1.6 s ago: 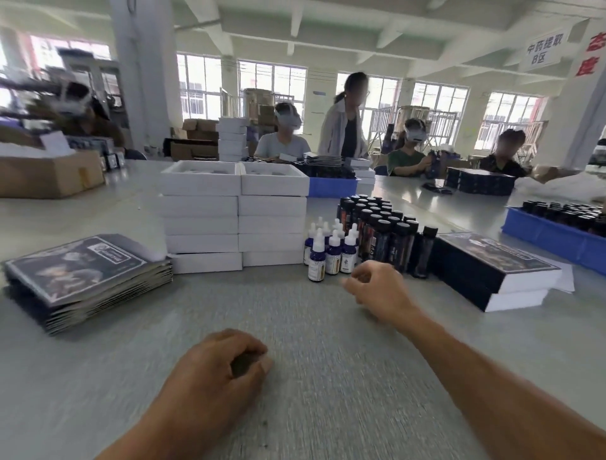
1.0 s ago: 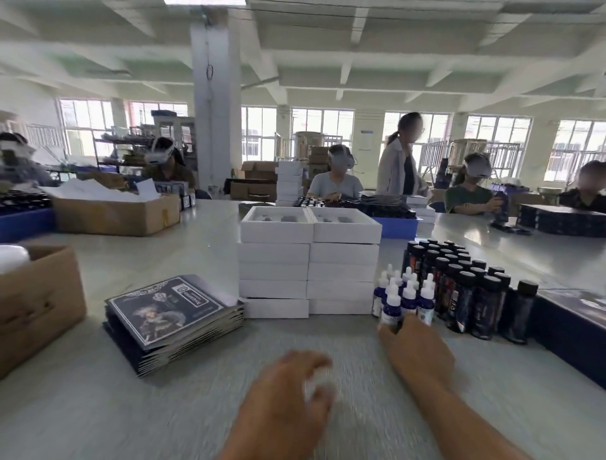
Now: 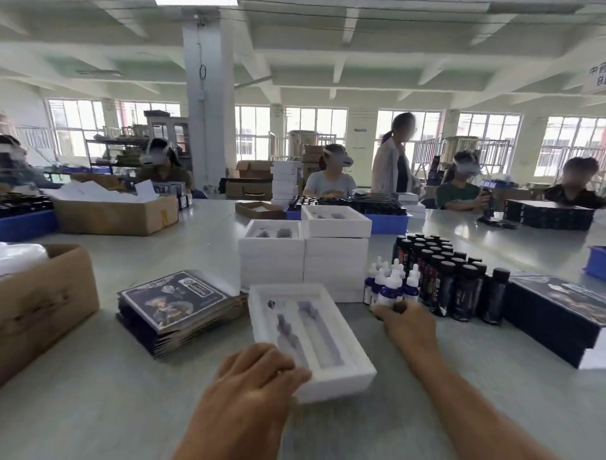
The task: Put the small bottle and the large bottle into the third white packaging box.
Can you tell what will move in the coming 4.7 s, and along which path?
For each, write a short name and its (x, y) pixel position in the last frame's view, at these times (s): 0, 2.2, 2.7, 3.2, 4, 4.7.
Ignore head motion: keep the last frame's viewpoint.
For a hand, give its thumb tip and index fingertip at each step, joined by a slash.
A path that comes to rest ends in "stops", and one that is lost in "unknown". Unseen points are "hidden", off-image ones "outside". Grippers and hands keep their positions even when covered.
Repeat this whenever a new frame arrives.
white foam tray: (309, 337) (384, 383) (391, 383) (364, 386) (361, 389) (359, 393)
small blue dropper bottle: (386, 296) (366, 393) (372, 392) (376, 403) (371, 403) (367, 403)
large black bottle: (494, 296) (495, 295) (505, 298) (380, 364) (377, 370) (368, 369)
left hand: (302, 414)/(312, 389) (369, 391)/(373, 364) (381, 389)/(384, 371) (367, 378)/(377, 369) (388, 388)/(375, 379) (254, 287)/(246, 277)
right hand: (375, 307)/(382, 320) (482, 311)/(507, 309) (486, 310)/(498, 314) (370, 372)/(380, 353) (375, 379)/(371, 352) (382, 383)/(375, 362)

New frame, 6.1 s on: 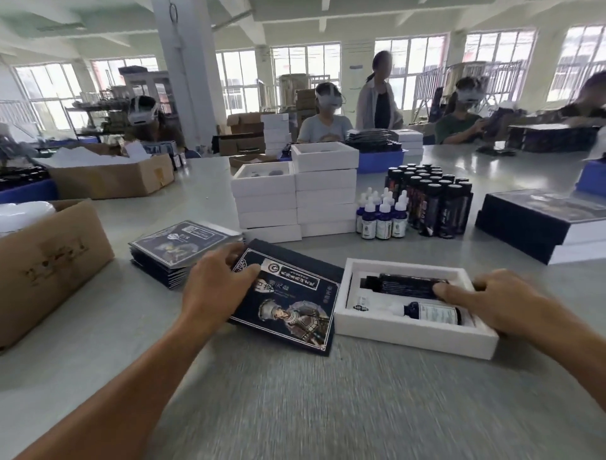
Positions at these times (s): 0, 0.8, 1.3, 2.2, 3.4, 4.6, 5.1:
white foam tray: (412, 305) (424, 278) (408, 286) (407, 306) (418, 305) outside (598, 209)
small blue dropper bottle: (424, 312) (434, 274) (419, 286) (413, 310) (424, 310) hidden hidden
large black bottle: (405, 285) (422, 261) (415, 268) (400, 286) (406, 285) hidden hidden
navy printed box sleeve: (284, 296) (268, 285) (271, 286) (283, 291) (307, 294) (505, 197) (556, 193)
left hand: (260, 263)/(244, 241) (220, 252)/(225, 249) (218, 268)/(221, 264) (225, 268)/(231, 261) (273, 277)/(266, 264) (305, 314)/(296, 288) unknown
right hand: (431, 284)/(470, 318) (466, 268)/(466, 259) (450, 275)/(467, 260) (446, 297)/(443, 269) (441, 258)/(458, 305) (582, 197)/(589, 202) (603, 191)/outside

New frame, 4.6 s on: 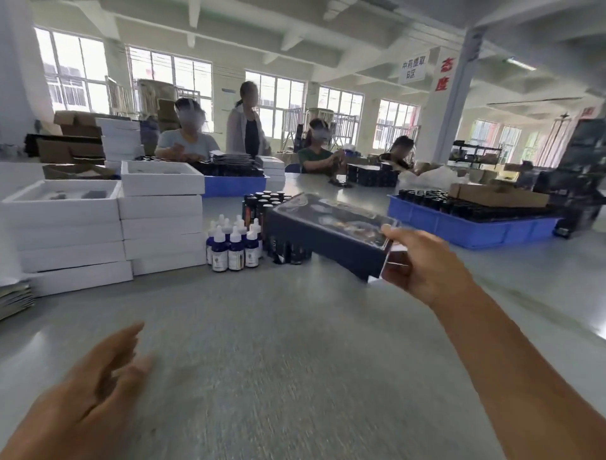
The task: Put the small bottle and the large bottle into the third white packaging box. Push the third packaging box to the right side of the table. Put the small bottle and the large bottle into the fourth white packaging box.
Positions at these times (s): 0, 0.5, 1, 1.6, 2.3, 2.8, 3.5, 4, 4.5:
white foam tray: (395, 254) (393, 237) (387, 237) hidden hidden hidden hidden hidden hidden
white foam tray: (162, 177) (162, 177) (162, 177) (162, 177) (162, 177) (162, 177) (168, 175) (186, 333) (186, 336)
small blue dropper bottle: (252, 248) (252, 248) (252, 248) (252, 248) (251, 247) (252, 247) (259, 242) (216, 255) (160, 342)
navy printed box sleeve: (329, 230) (369, 224) stops
right hand: (377, 232)/(382, 236) (394, 223)/(407, 228) (391, 223)/(394, 234) (294, 256)/(305, 258) (245, 258)/(253, 259) (249, 256)/(257, 256) (255, 251)/(261, 255) (207, 264)/(220, 267) (151, 354)/(158, 322)

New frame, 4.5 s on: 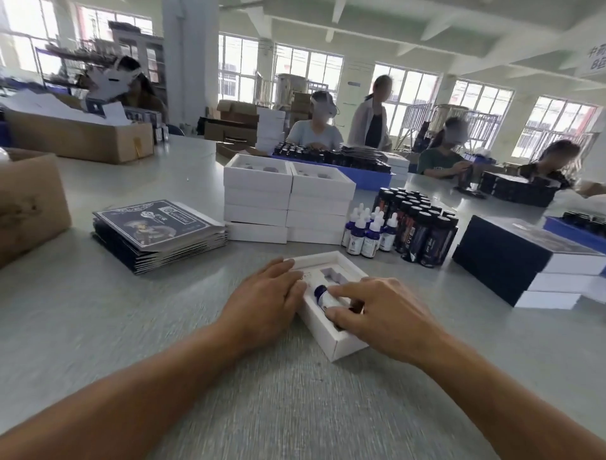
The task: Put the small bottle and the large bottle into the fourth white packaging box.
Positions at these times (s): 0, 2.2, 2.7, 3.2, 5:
white foam tray: (336, 302) (343, 311) (349, 302) (339, 302) hidden
small blue dropper bottle: (327, 299) (320, 329) (349, 325) hidden (346, 318)
large black bottle with red label: (435, 242) (437, 242) (376, 278) (354, 289) hidden
left hand: (303, 280)/(303, 267) (321, 327)/(332, 302) (358, 308)/(355, 297) (356, 309)/(357, 296) unknown
right hand: (324, 306)/(323, 283) (426, 248)/(435, 255) (367, 280)/(374, 259) (345, 294)/(351, 285) unknown

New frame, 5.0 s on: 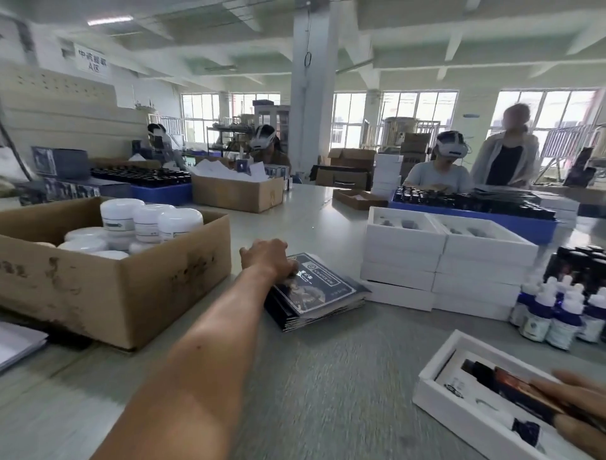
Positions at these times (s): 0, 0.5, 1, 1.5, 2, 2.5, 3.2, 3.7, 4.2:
white foam tray: hidden (566, 446) outside outside outside outside outside outside outside
small blue dropper bottle: (530, 434) (559, 442) outside outside outside outside outside outside outside
large black bottle with red label: hidden (557, 407) outside outside outside outside outside outside outside
navy printed box sleeve: hidden (346, 308) (438, 382) (411, 384) (404, 377) (398, 357) (413, 384) (420, 388) (435, 400)

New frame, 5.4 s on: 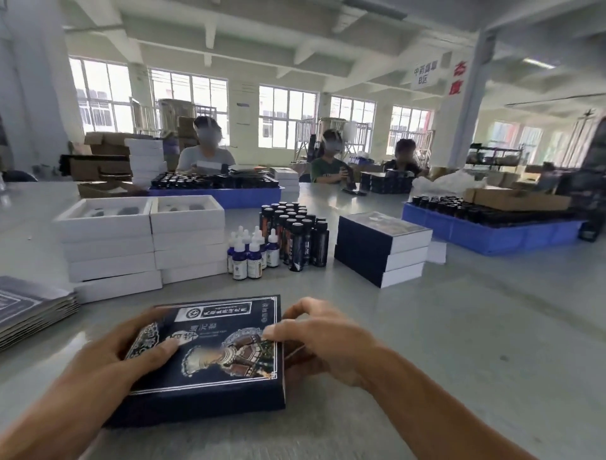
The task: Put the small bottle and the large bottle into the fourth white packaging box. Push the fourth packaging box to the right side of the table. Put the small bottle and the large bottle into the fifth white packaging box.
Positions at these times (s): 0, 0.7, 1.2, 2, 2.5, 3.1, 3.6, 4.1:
white foam tray: (104, 218) (104, 218) (104, 218) (104, 218) (104, 218) (104, 218) (113, 215) (210, 321)
small blue dropper bottle: (273, 250) (273, 250) (273, 250) (273, 250) (272, 251) (268, 288) (266, 285) (280, 270)
navy printed box sleeve: (204, 356) (386, 210) (378, 213) stops
left hand: (172, 348)/(166, 302) (239, 356)/(252, 329) (241, 356)/(247, 338) (246, 342)/(250, 326) (242, 374)/(244, 363) (204, 303)/(205, 282) (96, 227)/(101, 209) (217, 361)/(230, 329)
right hand: (261, 334)/(275, 322) (413, 204)/(422, 209) (416, 196)/(422, 230) (274, 258)/(278, 255) (274, 233)/(276, 243) (261, 267)/(269, 264) (251, 298)/(260, 285) (261, 282)/(270, 278)

